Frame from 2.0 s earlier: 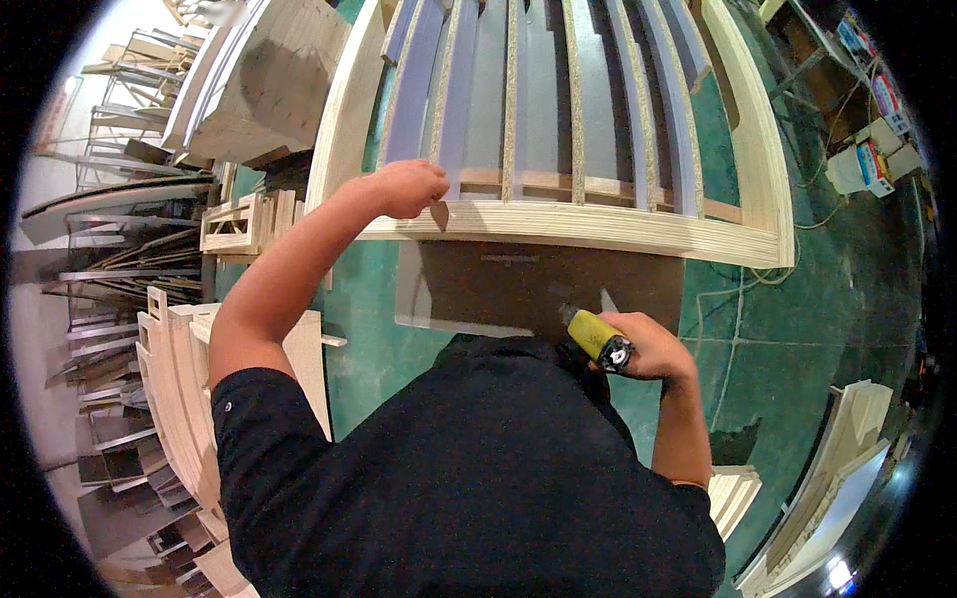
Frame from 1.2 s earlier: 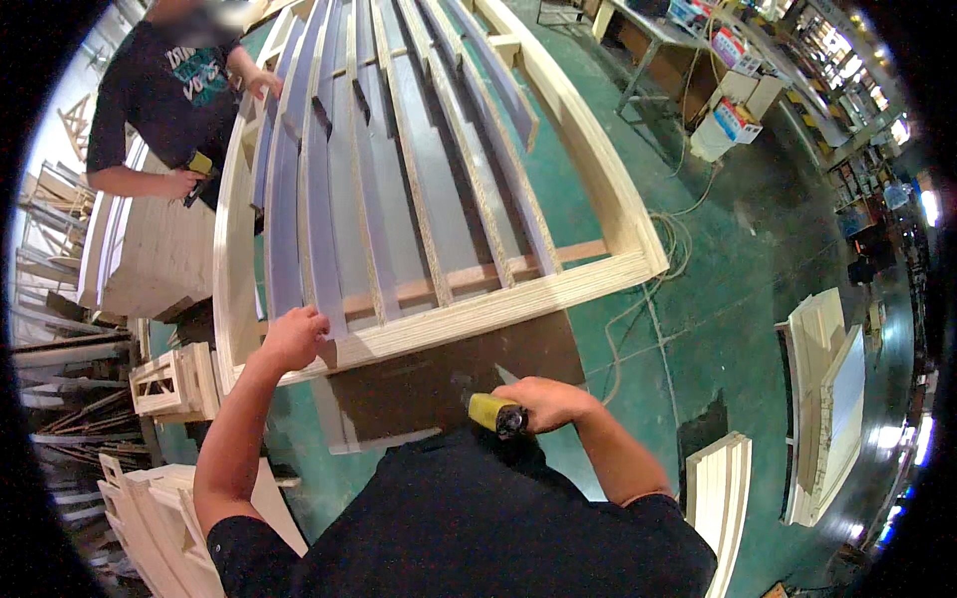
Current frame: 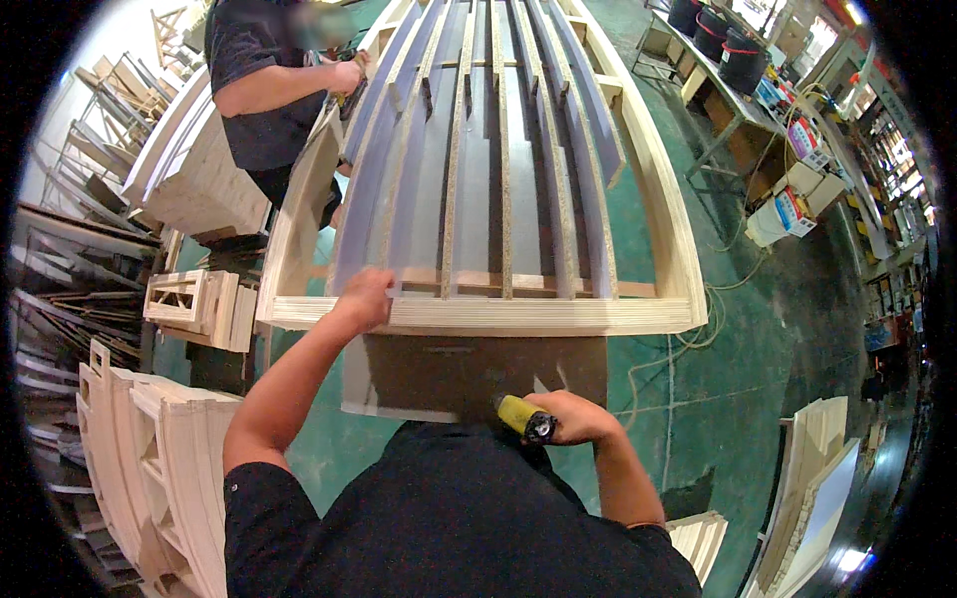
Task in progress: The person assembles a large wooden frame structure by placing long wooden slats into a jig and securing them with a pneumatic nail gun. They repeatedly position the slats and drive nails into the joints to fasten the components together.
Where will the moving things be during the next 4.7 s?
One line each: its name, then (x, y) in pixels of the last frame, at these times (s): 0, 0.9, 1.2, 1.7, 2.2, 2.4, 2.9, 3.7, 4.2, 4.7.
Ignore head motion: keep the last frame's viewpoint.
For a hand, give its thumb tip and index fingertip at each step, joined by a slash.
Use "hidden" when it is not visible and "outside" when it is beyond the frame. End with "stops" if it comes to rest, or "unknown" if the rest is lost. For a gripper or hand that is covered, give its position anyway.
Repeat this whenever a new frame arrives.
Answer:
yellow pneumatic nail gun: (525, 419) (525, 414) (522, 415) (527, 416) (526, 419) (529, 422) (530, 423) (495, 407) (377, 308) (349, 283)
left hand: (383, 298)/(384, 286) (387, 302)/(388, 293) (378, 283)/(380, 273) (381, 301)/(382, 293) (378, 296)/(379, 291) (378, 297)/(377, 293) (378, 301)/(374, 296) (345, 338)/(332, 309) (343, 331)/(349, 276) (343, 336)/(355, 287)
right hand: (530, 440)/(526, 416) (530, 433)/(525, 410) (530, 432)/(526, 411) (531, 436)/(527, 412) (534, 436)/(523, 413) (534, 440)/(527, 415) (546, 437)/(535, 416) (502, 424)/(491, 400) (380, 340)/(375, 312) (347, 314)/(350, 287)

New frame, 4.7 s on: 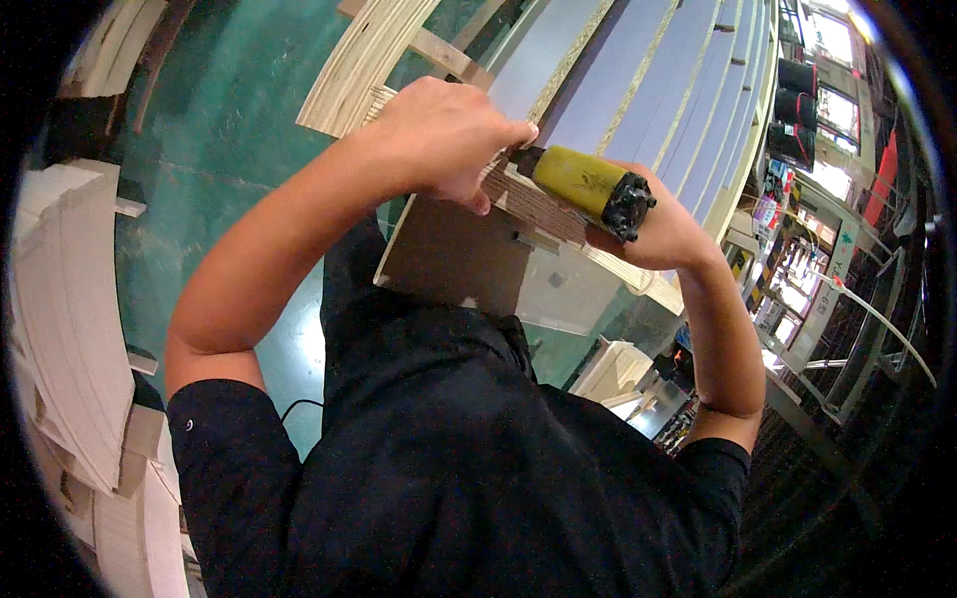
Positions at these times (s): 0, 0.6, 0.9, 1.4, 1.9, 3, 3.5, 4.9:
yellow pneumatic nail gun: (588, 185) (588, 186) (585, 189) (546, 332) (513, 275) (533, 292) stops
left hand: (469, 205)/(519, 136) (472, 206)/(523, 135) (471, 204)/(524, 133) (476, 191)/(521, 123) (520, 168)/(516, 158) (519, 176)/(512, 158) (515, 176)/(511, 157) (525, 182)/(524, 168)
right hand: (577, 243)/(562, 170) (583, 233)/(566, 186) (581, 235)/(562, 189) (563, 348)/(552, 311) (514, 295)/(519, 277) (547, 194)/(549, 182) (546, 182)/(547, 167) (586, 218)/(586, 212)

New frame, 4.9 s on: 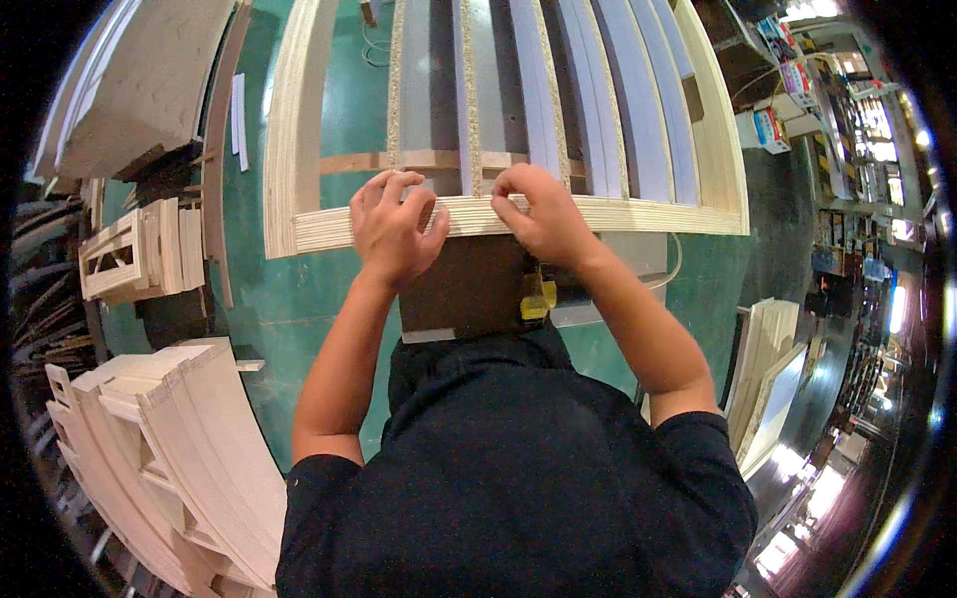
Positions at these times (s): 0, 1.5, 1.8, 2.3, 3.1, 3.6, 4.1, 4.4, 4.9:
yellow pneumatic nail gun: (538, 295) (504, 285) (548, 315) (733, 262) (770, 90) (776, 12) outside outside outside
left hand: (440, 211)/(429, 202) (533, 308)/(534, 273) (576, 322)/(573, 292) (739, 277)/(731, 258) (775, 82)/(770, 70) (723, 5)/outside outside outside outside
right hand: (494, 203)/(500, 198) (793, 400)/(795, 388) (824, 350)/(823, 342) (751, 270)/(739, 241) (785, 113)/(781, 108) (771, 17)/(768, 14) outside outside outside

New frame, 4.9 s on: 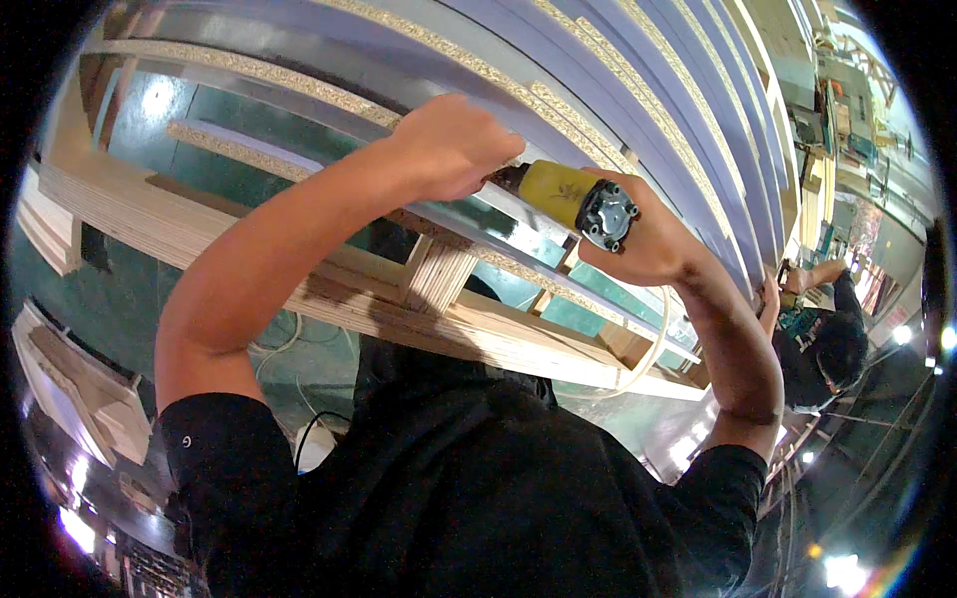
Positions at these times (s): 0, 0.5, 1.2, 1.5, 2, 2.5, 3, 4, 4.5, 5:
yellow pneumatic nail gun: (574, 200) (574, 202) (619, 267) (721, 320) (678, 311) (679, 318) (682, 319) (581, 113) (586, 122) (595, 128)
left hand: (476, 175)/(489, 155) (479, 177)/(490, 155) (466, 176)/(482, 152) (550, 241)/(563, 202) (612, 271)/(624, 260) (610, 277)/(623, 265) (610, 276)/(623, 263) (502, 122)/(512, 102) (502, 119)/(511, 104) (499, 121)/(515, 96)
right hand: (584, 253)/(576, 206) (582, 262)/(563, 185) (623, 309)/(618, 246) (700, 342)/(698, 313) (673, 336)/(676, 312) (675, 337)/(678, 308) (680, 341)/(679, 319) (580, 156)/(582, 127) (583, 165)/(583, 127) (588, 171)/(592, 130)

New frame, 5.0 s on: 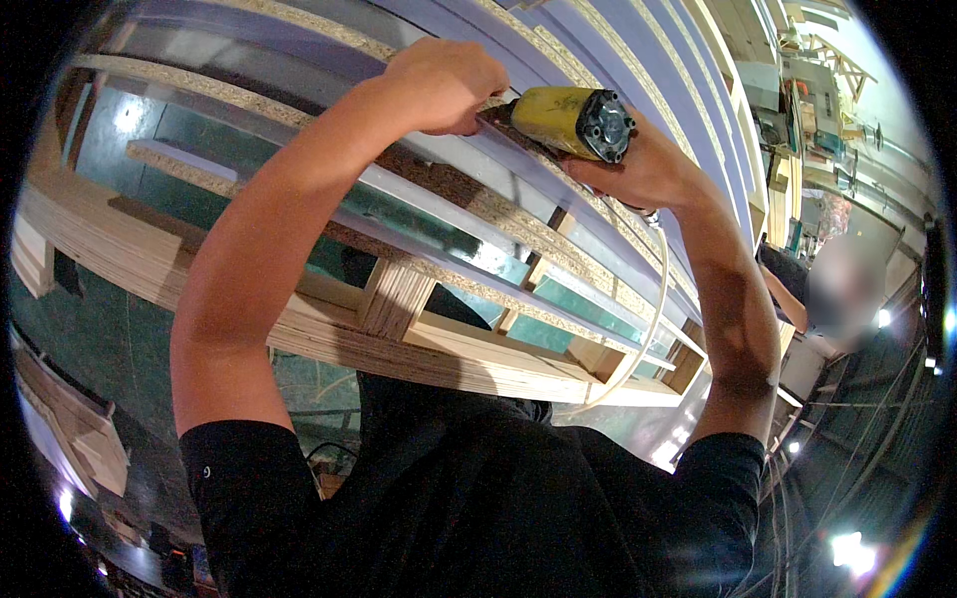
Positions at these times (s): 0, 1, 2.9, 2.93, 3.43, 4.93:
yellow pneumatic nail gun: (570, 124) (673, 254) outside outside (558, 7) (691, 216)
left hand: (467, 121)/(483, 95) (582, 228)/(593, 199) (466, 38)/(482, 11) (465, 37)/(480, 11) (458, 31)/(479, 2) (613, 182)/(625, 161)
right hand: (563, 169)/(567, 127) (665, 285)/(669, 256) (551, 45)/(543, 25) (551, 44)/(543, 24) (559, 52)/(550, 31) (680, 245)/(681, 223)

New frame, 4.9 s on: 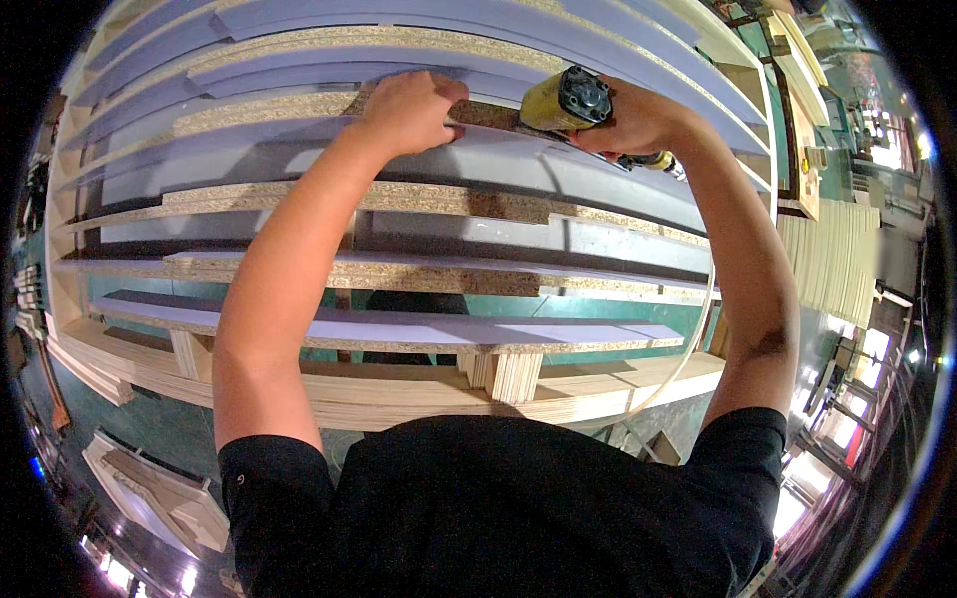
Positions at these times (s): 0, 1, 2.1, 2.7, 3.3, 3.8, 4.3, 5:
yellow pneumatic nail gun: (565, 103) (464, 8) (217, 18) (270, 6) (586, 42) (564, 35) (571, 45) (489, 522)
left hand: (453, 132)/(456, 101) (302, 71)/(291, 42) (244, 67)/(243, 41) (241, 71)/(243, 41) (454, 66)/(463, 32) (446, 65)/(455, 35) (442, 66)/(443, 36) outside
right hand: (569, 148)/(567, 121) (488, 29)/(475, 3) (231, 40)/(245, 29) (292, 32)/(302, 21) (599, 77)/(599, 67) (579, 71)/(582, 61) (581, 80)/(585, 68) (476, 526)/(490, 524)

